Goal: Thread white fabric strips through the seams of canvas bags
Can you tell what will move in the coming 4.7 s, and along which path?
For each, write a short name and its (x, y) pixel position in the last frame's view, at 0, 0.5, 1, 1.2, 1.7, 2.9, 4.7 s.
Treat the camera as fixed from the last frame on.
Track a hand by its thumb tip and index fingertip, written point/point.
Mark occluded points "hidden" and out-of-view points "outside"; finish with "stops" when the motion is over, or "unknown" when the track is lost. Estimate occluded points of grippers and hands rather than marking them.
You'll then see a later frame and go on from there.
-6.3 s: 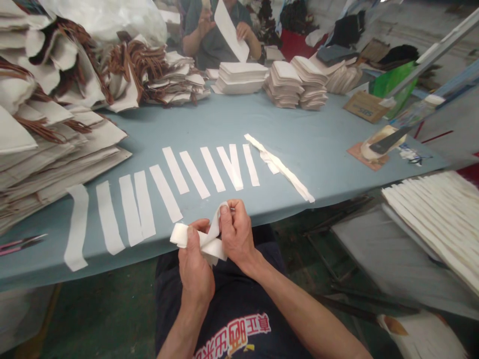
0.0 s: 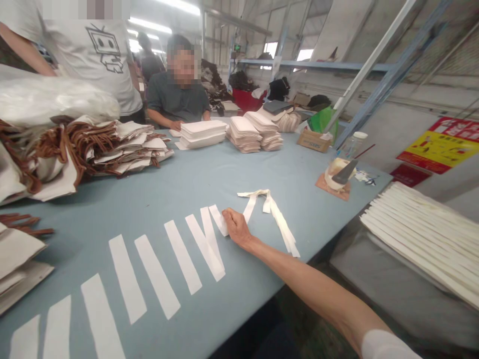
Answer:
stack of short white fabric strips: hidden hidden (252, 301) (254, 244) (243, 229) (248, 229) (265, 348)
bundle of long cream fabric strips: (275, 211) (275, 211) (278, 217) (277, 217) (270, 214) (296, 201) (296, 201)
white fabric strip: (249, 208) (249, 208) (249, 208) (249, 208) (249, 208) (247, 213) (242, 223)
white fabric strip: (220, 221) (227, 236) stops
right hand: (218, 214)/(219, 214) (244, 217)/(227, 240) (262, 202)/(264, 199) (258, 194)/(259, 188) (258, 193)/(260, 188) (273, 206)/(272, 205) (252, 233)/(248, 235)

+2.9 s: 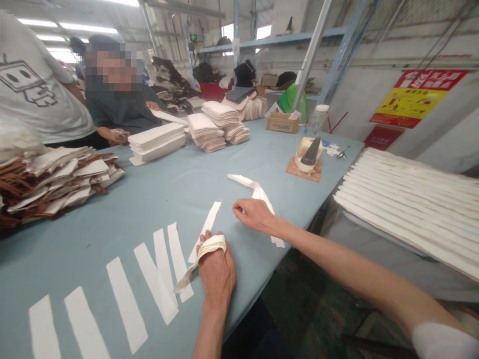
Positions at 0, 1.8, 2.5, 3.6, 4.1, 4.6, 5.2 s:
stack of short white fabric strips: (210, 247) outside outside outside outside outside outside
white fabric strip: (206, 229) (191, 247) (197, 247) stops
left hand: (222, 244)/(220, 233) outside outside outside outside unknown
right hand: (236, 213)/(236, 212) (197, 262)/(195, 264) outside unknown

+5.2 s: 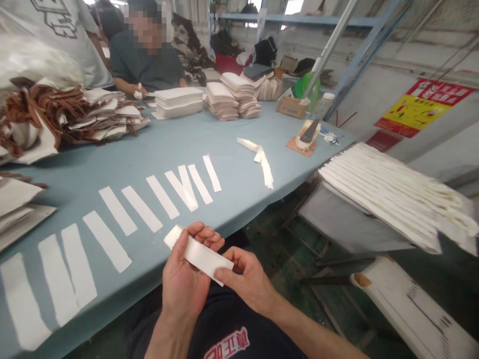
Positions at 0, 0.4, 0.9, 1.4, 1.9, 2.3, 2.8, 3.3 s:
stack of short white fabric strips: (201, 256) (202, 257) (197, 248) (200, 247) (197, 244) (194, 245) (195, 247) (191, 259)
white fabric strip: hidden hidden hidden hidden hidden (217, 235) (213, 238) (192, 224)
left hand: (185, 229)/(198, 229) (197, 233)/(201, 235) (197, 232)/(203, 237) (195, 231)/(206, 236) (194, 228)/(204, 229) (201, 230)/(206, 233) (206, 231)/(211, 236) (196, 232)/(205, 249)
right hand: (213, 273)/(222, 271) (224, 255)/(233, 275) (227, 239)/(232, 255) (226, 236)/(234, 259) (227, 231)/(233, 247) (229, 216)/(238, 245) (220, 222)/(213, 243) (194, 229)/(193, 212)

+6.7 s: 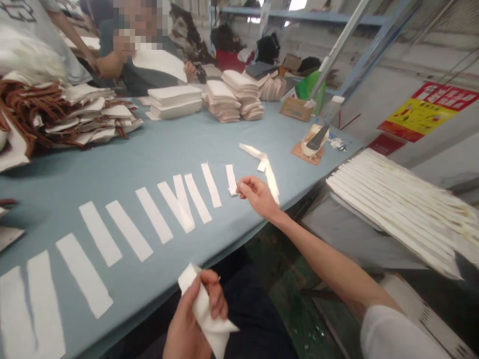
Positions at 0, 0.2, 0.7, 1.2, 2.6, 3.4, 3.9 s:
stack of short white fabric strips: hidden (195, 298) (177, 299) (172, 299) (184, 291) (186, 300) (197, 329)
right hand: (236, 184)/(237, 190) (230, 256)/(232, 245) (204, 306)/(220, 310) (210, 280)/(226, 310) (205, 285)/(223, 300) (209, 287)/(207, 309) (205, 284)/(207, 255)

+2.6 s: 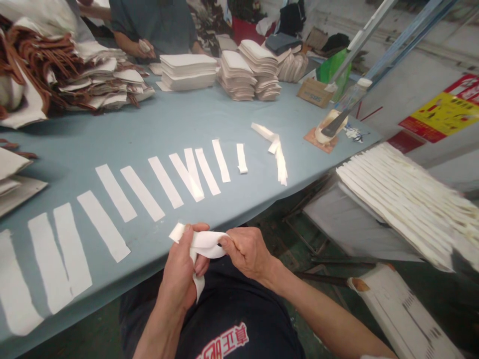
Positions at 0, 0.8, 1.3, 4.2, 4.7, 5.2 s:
stack of short white fabric strips: (197, 242) (199, 248) (209, 270) hidden hidden hidden
white fabric strip: hidden (220, 242) hidden (235, 148) (233, 162) (239, 177)
left hand: (198, 220)/(207, 231) (210, 230)/(212, 244) (228, 248)/(219, 265) unknown
right hand: (217, 239)/(230, 256) (224, 235)/(218, 257) (216, 238)/(218, 217) (242, 140)/(232, 161) (240, 171)/(236, 173) (259, 176)/(247, 167)

